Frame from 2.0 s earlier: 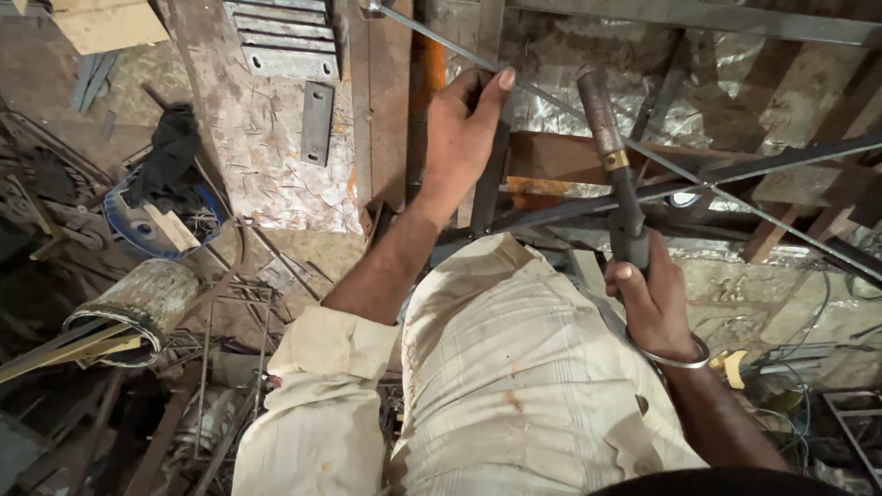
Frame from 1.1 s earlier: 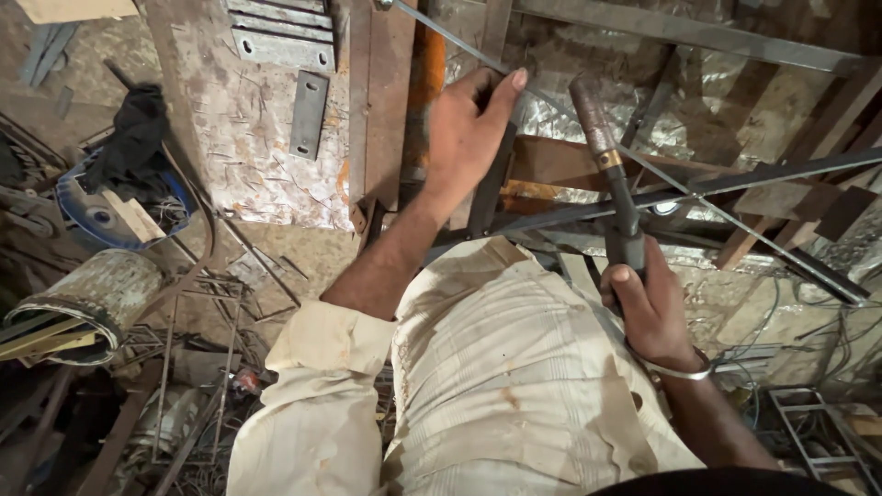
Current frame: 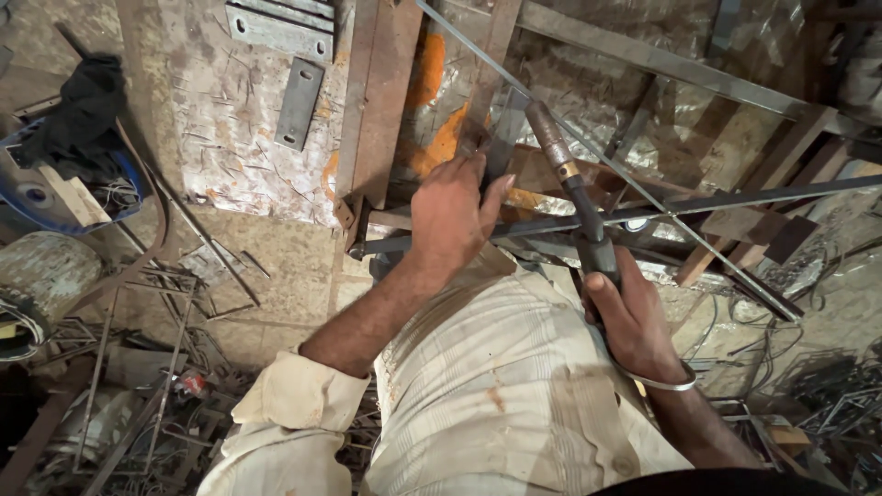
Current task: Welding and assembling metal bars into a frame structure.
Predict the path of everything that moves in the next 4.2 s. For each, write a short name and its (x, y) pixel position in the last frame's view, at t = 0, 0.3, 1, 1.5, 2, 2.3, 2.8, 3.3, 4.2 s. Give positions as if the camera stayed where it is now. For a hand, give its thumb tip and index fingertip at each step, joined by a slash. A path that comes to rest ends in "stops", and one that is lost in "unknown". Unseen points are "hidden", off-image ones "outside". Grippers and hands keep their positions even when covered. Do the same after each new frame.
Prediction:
MIG welding torch: (583, 207) (586, 208) (590, 216) (580, 211) (573, 216) (579, 221) (574, 227) (644, 295) (663, 366)
flat steel bar: (500, 149) (504, 154) (498, 170) (499, 168) (500, 181) (501, 188) (496, 192) (446, 181) outside
left hand: (511, 180)/(487, 151) (510, 180)/(484, 151) (506, 170)/(480, 163) (512, 178)/(488, 166) (513, 179)/(496, 169) (515, 175)/(489, 182) (513, 171)/(486, 171) (445, 125)/(424, 114) outside
right hand: (590, 271)/(590, 275) (592, 270)/(591, 271) (595, 265)/(592, 263) (590, 263)/(589, 264) (586, 260)/(583, 247) (589, 258)/(583, 247) (587, 251)/(582, 247) (621, 257)/(611, 251) (632, 277)/(621, 258)

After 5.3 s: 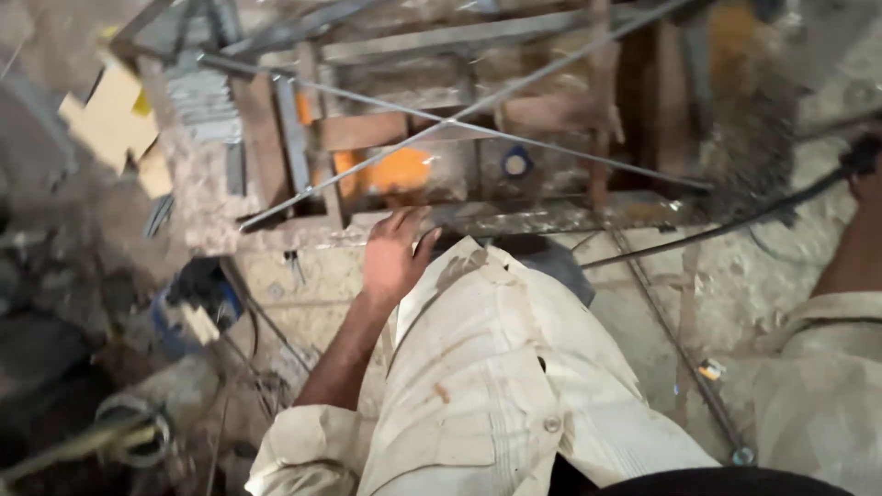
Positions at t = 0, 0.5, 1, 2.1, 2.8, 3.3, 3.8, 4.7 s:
MIG welding torch: (861, 154) (830, 155) (809, 159) stops
flat steel bar: hidden (681, 91) (681, 91) (642, 83) (620, 98) (647, 99) (653, 104) (632, 107)
left hand: (436, 232)/(425, 207) (442, 233)/(435, 214) (479, 188)/(451, 156) (506, 195)/(501, 170) (546, 149)/(546, 138) (608, 105)/(595, 129) (611, 102)/(598, 126) (589, 98)/(580, 114)
right hand: (872, 136)/(857, 139) (848, 139)/(847, 139) (828, 202)/(879, 181) (634, 152)/(636, 136) (594, 161)/(599, 145) (602, 166)/(605, 151) (599, 166)/(605, 155) (591, 241)/(592, 236)

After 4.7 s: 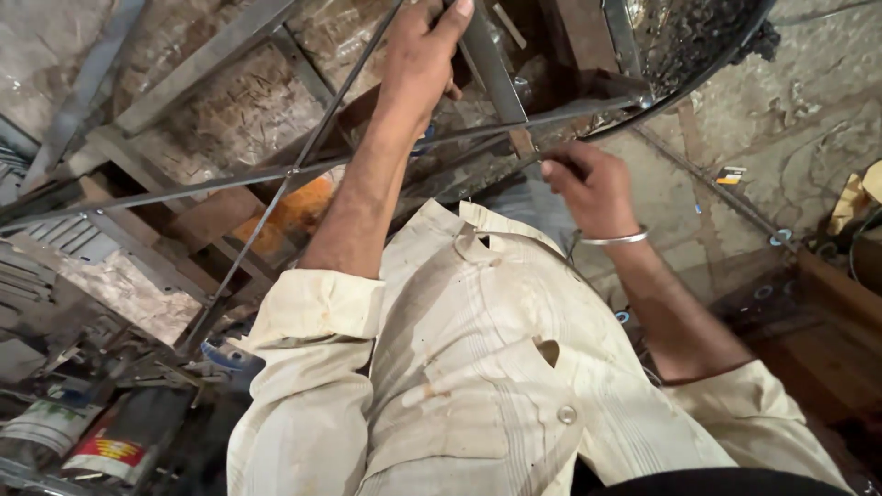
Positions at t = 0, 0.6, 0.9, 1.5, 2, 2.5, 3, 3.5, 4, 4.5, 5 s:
flat steel bar: (487, 55) (492, 52) (498, 52) (497, 57) (511, 46) (505, 46) (537, 134) (506, 75) (492, 76) (543, 78) (502, 38)
left hand: outside/(468, 19) (467, 6)/(465, 32) (478, 3)/(477, 23) (477, 9)/(477, 19) (479, 8)/(472, 28) (509, 38)/(506, 52) (542, 137)/(514, 144) (509, 47)/(490, 64) (499, 51)/(484, 77) (452, 63)/(472, 85) outside/(493, 15)
right hand: (545, 167)/(545, 159) (526, 127)/(534, 103) (527, 127)/(539, 107) (527, 122)/(535, 104) (546, 110)/(557, 99) (501, 191)/(520, 117) (586, 56)/(588, 66) (511, 195)/(505, 180) (511, 192)/(511, 170) (554, 148)/(558, 141) (521, 84)/(520, 80)

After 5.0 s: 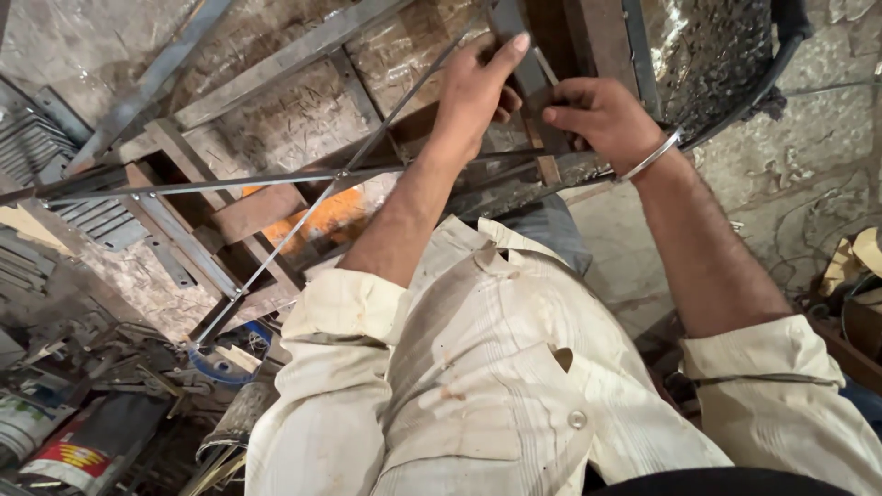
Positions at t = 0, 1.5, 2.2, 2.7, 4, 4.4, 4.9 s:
flat steel bar: (529, 74) (503, 81) (499, 82) (500, 80) stops
left hand: (520, 40)/(521, 54) (468, 36)/(477, 66) (463, 34)/(473, 59) stops
right hand: (544, 117)/(543, 114) (567, 131)/(575, 118) (526, 137)/(529, 119) (525, 140)/(529, 119) (522, 135)/(526, 117) stops

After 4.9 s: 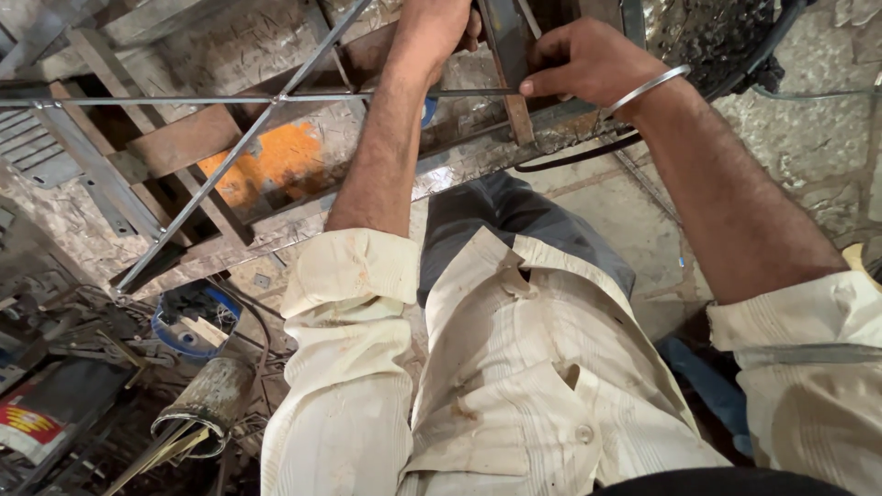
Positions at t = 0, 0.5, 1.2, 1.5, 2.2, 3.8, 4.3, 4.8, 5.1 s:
right hand: (525, 94)/(530, 71) (524, 94)/(531, 69) (533, 76)/(548, 42) (506, 174)/(546, 87) (510, 153)/(524, 73) (518, 85)/(528, 71) stops

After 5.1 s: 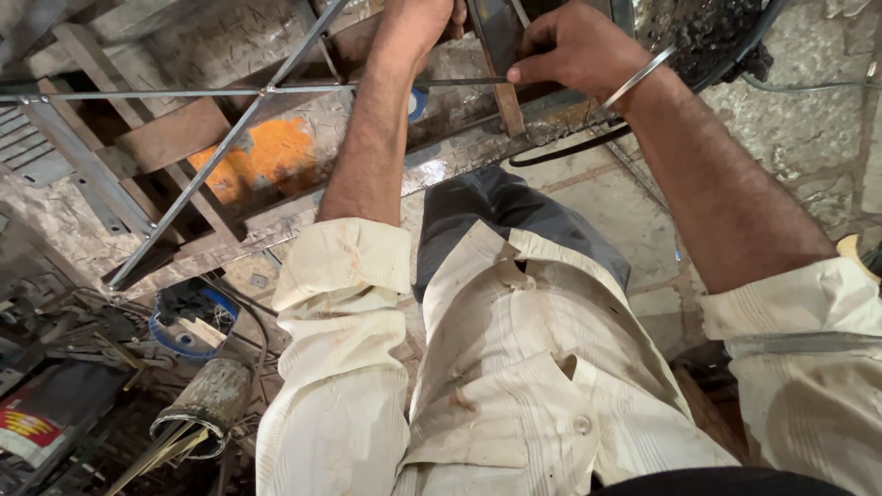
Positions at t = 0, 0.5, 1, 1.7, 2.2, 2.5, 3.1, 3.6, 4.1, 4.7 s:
flat steel bar: (496, 23) (497, 22) (489, 20) (480, 8) outside outside outside outside (496, 4) (506, 15)
left hand: outside/(462, 5) outside/(464, 3) outside outside outside outside outside outside outside outside
right hand: (512, 78)/(521, 62) (515, 75)/(522, 56) (510, 82)/(517, 59) outside outside outside outside outside (527, 71)/(535, 59) (530, 95)/(542, 85)

